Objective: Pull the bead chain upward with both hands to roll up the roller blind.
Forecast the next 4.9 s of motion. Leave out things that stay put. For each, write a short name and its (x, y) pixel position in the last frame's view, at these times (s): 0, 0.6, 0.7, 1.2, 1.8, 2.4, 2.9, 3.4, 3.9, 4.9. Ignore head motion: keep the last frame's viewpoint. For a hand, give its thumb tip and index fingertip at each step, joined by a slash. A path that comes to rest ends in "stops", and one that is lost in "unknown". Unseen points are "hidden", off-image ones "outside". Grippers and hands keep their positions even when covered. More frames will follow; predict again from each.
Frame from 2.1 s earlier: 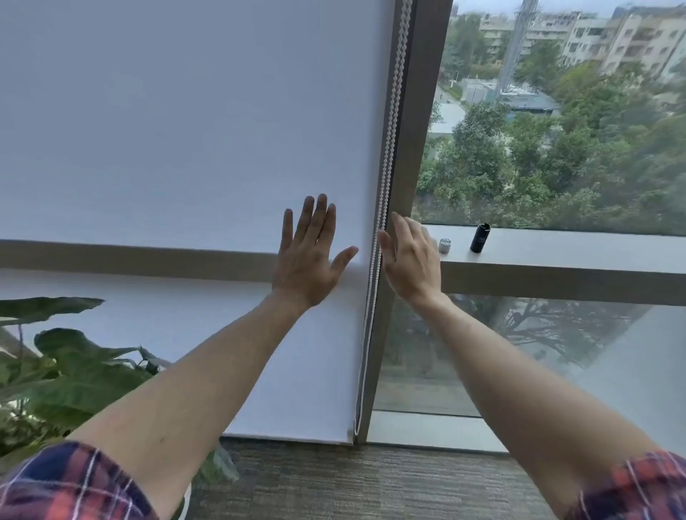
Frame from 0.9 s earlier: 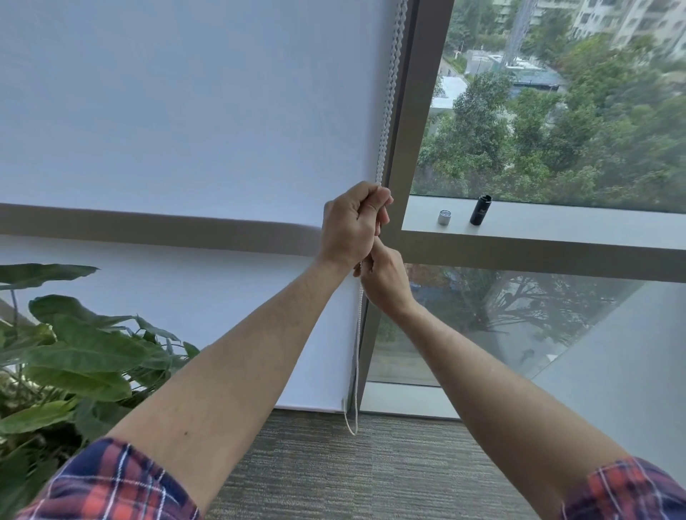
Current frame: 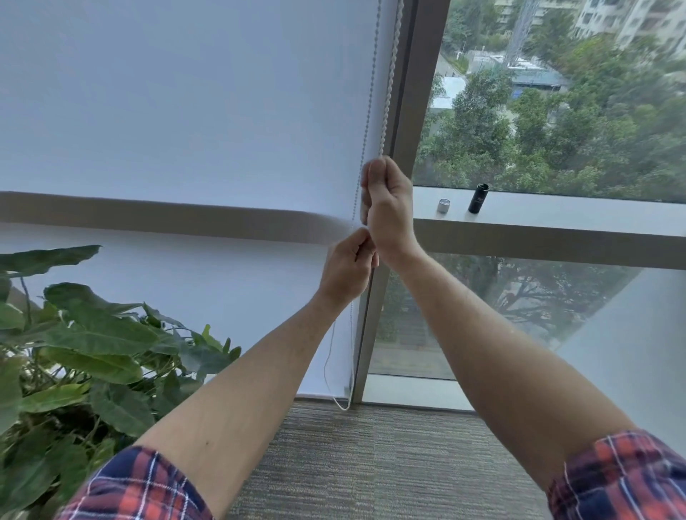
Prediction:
white bead chain loop: (373, 209) (375, 178) (379, 161) (386, 191) (388, 163) (387, 192) (391, 179) (394, 177) (386, 177) (385, 181)
white roller blind: (188, 193) (194, 174) (192, 168) (197, 156) (192, 163) (201, 157) (199, 157) (193, 161) (185, 158) (193, 135)
left hand: (366, 242)/(373, 260) (370, 106)/(402, 129) (375, 90)/(404, 112) (382, 146)/(390, 174) (388, 155)/(398, 176) (376, 200)/(397, 221) (402, 93)/(421, 118) (402, 134)/(415, 155) (380, 175)/(386, 194) (390, 115)/(395, 151)
right hand: (375, 161)/(365, 187) (365, 178)/(360, 194) (367, 178)/(365, 196) (364, 227)/(357, 236) (435, 86)/(388, 87) (403, 88)/(389, 116) (386, 177)/(378, 189) (443, 86)/(398, 104) (400, 59)/(383, 95) (373, 204)/(373, 221)

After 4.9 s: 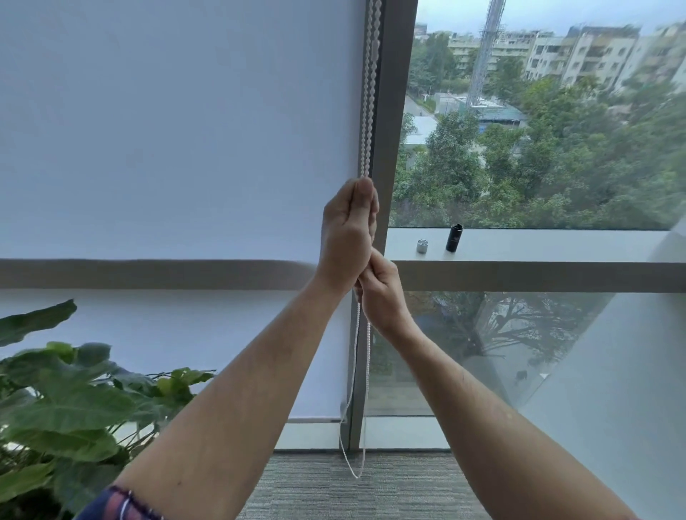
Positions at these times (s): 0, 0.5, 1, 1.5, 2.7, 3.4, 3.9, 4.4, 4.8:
white bead chain loop: (364, 236) (362, 215) (366, 246) (366, 235) (364, 228) (365, 238) (369, 238) (365, 239) (381, 241)
white roller blind: (177, 208) (176, 212) (177, 217) (179, 215) (175, 207) (174, 202) (171, 190) (173, 198) (186, 194)
left hand: (364, 180)/(371, 212) (360, 207)/(367, 232) (367, 270)/(376, 284) (368, 137)/(389, 167) (357, 239)/(366, 259) (369, 169)/(392, 192) (362, 219)/(375, 241) (362, 260)/(371, 276) (348, 232)/(366, 237)
right hand: (355, 256)/(356, 274) (379, 99)/(344, 119) (365, 196)/(358, 225) (355, 242)/(349, 266) (366, 138)/(356, 167) (357, 256)/(357, 271) (381, 251)/(365, 218) (377, 150)/(358, 180) (387, 191)/(377, 214)

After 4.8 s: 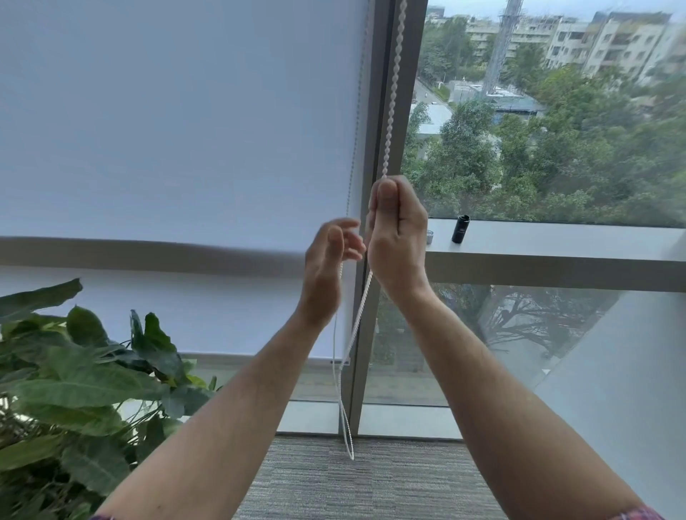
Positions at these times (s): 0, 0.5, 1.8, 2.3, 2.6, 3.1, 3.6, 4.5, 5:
white bead chain loop: (378, 231) (368, 232) (359, 220) (368, 214) (366, 207) (364, 218) (363, 221) (377, 169) (385, 158)
white roller blind: (180, 177) (185, 169) (181, 148) (177, 131) (179, 125) (179, 121) (182, 106) (155, 36) outside
left hand: (345, 221)/(365, 226) (366, 158)/(381, 186) (340, 134)/(379, 147) (354, 187)/(370, 207) (365, 225)/(379, 241) (331, 188)/(367, 194) (365, 145)/(385, 171) (332, 131)/(373, 145) (379, 59)/(402, 103)
right hand: (386, 179)/(375, 203) (362, 254)/(355, 279) (353, 231)/(343, 259) (403, 186)/(353, 213) (380, 103)/(347, 127) (363, 182)/(346, 211) (366, 222)/(355, 249) (372, 122)/(358, 161) (390, 167)/(367, 190)

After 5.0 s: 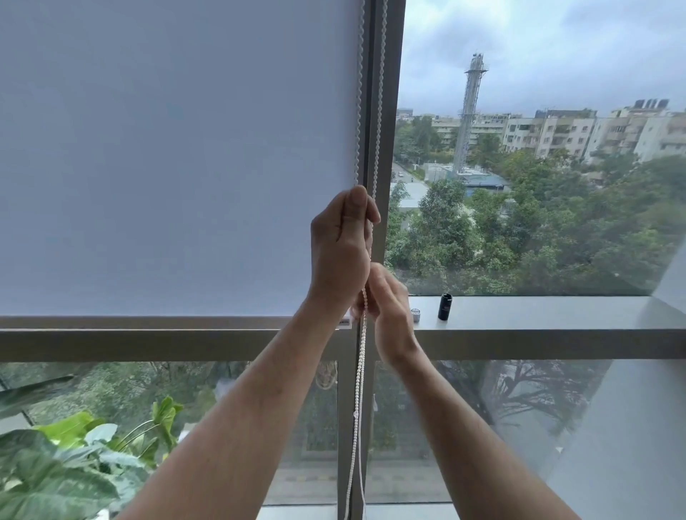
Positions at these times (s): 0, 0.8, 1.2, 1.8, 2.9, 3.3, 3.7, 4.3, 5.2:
white bead chain loop: (364, 263) (360, 238) (358, 212) (368, 166) (373, 99) (378, 88) (360, 26) outside outside
white roller blind: (179, 163) (151, 126) (137, 76) (115, 3) outside outside outside outside outside
left hand: (355, 191)/(375, 222) (335, 206)/(364, 210) (360, 107)/(388, 129) (366, 218)/(386, 235) (376, 109)/(400, 126) (377, 164)/(395, 182) outside (384, 16)/(414, 38) outside
right hand: (370, 264)/(352, 285) (369, 163)/(355, 195) (353, 230)/(349, 260) (374, 52)/(348, 73) (411, 121)/(370, 139) outside (355, 49)/(336, 84) outside outside/(346, 37)

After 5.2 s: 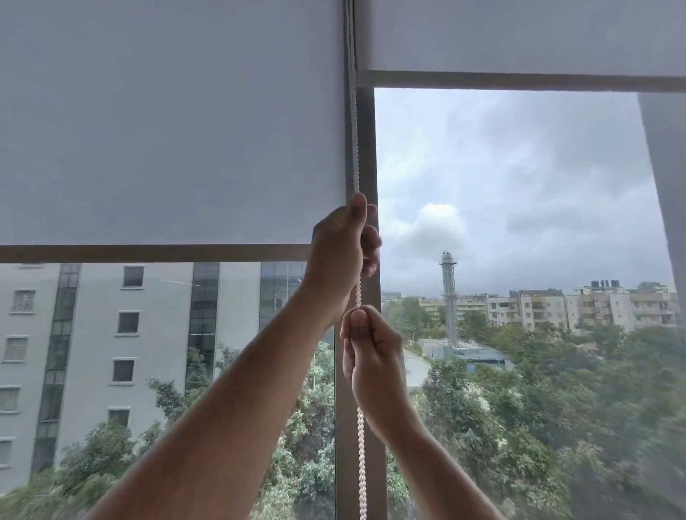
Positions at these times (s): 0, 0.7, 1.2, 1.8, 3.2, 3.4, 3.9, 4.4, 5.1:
white bead chain loop: (358, 279) (367, 259) (356, 227) (364, 207) (357, 191) (360, 206) (357, 176) (351, 163) (352, 148)
white roller blind: (173, 131) (148, 77) (140, 39) outside outside outside outside outside outside
left hand: (359, 204)/(378, 219) (371, 316)/(394, 332) (346, 204)/(365, 221) (360, 221)/(388, 246) (356, 209)/(377, 231) (360, 260)/(381, 274) (349, 264)/(373, 281) (351, 181)/(370, 191) (358, 271)/(375, 288)
right hand: (351, 311)/(344, 342) (368, 193)/(346, 202) (354, 256)/(339, 282) (398, 178)/(356, 208) (394, 185)/(362, 206) (370, 143)/(348, 156) (360, 221)/(341, 212) (345, 256)/(340, 283) (363, 206)/(340, 185)

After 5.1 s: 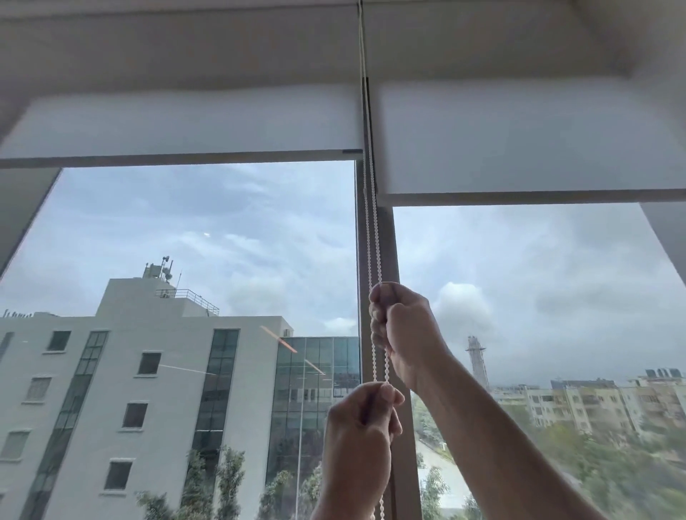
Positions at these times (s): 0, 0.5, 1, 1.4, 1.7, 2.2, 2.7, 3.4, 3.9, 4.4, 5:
white bead chain loop: (378, 273) (372, 268) (375, 275) (372, 265) (369, 253) (363, 248) (372, 250) (371, 251) (368, 258) (365, 373) outside
white roller blind: (181, 87) (189, 79) (192, 77) (172, 64) (168, 63) (177, 56) (162, 49) (164, 41) (176, 56) hidden hidden
left hand: (389, 390)/(407, 410) (372, 282)/(382, 288) (372, 294)/(386, 302) (375, 364)/(387, 374) (345, 306)/(362, 330) (358, 265)/(369, 269) (377, 318)/(384, 330) (361, 264)/(375, 281) (367, 292)/(373, 294) (371, 416)/(372, 409) outside
right hand: (389, 322)/(368, 305) (372, 350)/(367, 378) (394, 311)/(366, 328) (371, 276)/(355, 276) (370, 278)/(354, 285) (366, 324)/(353, 338) (374, 240)/(362, 251) (372, 313)/(354, 323) (387, 332)/(372, 342) (373, 424)/(370, 434) outside

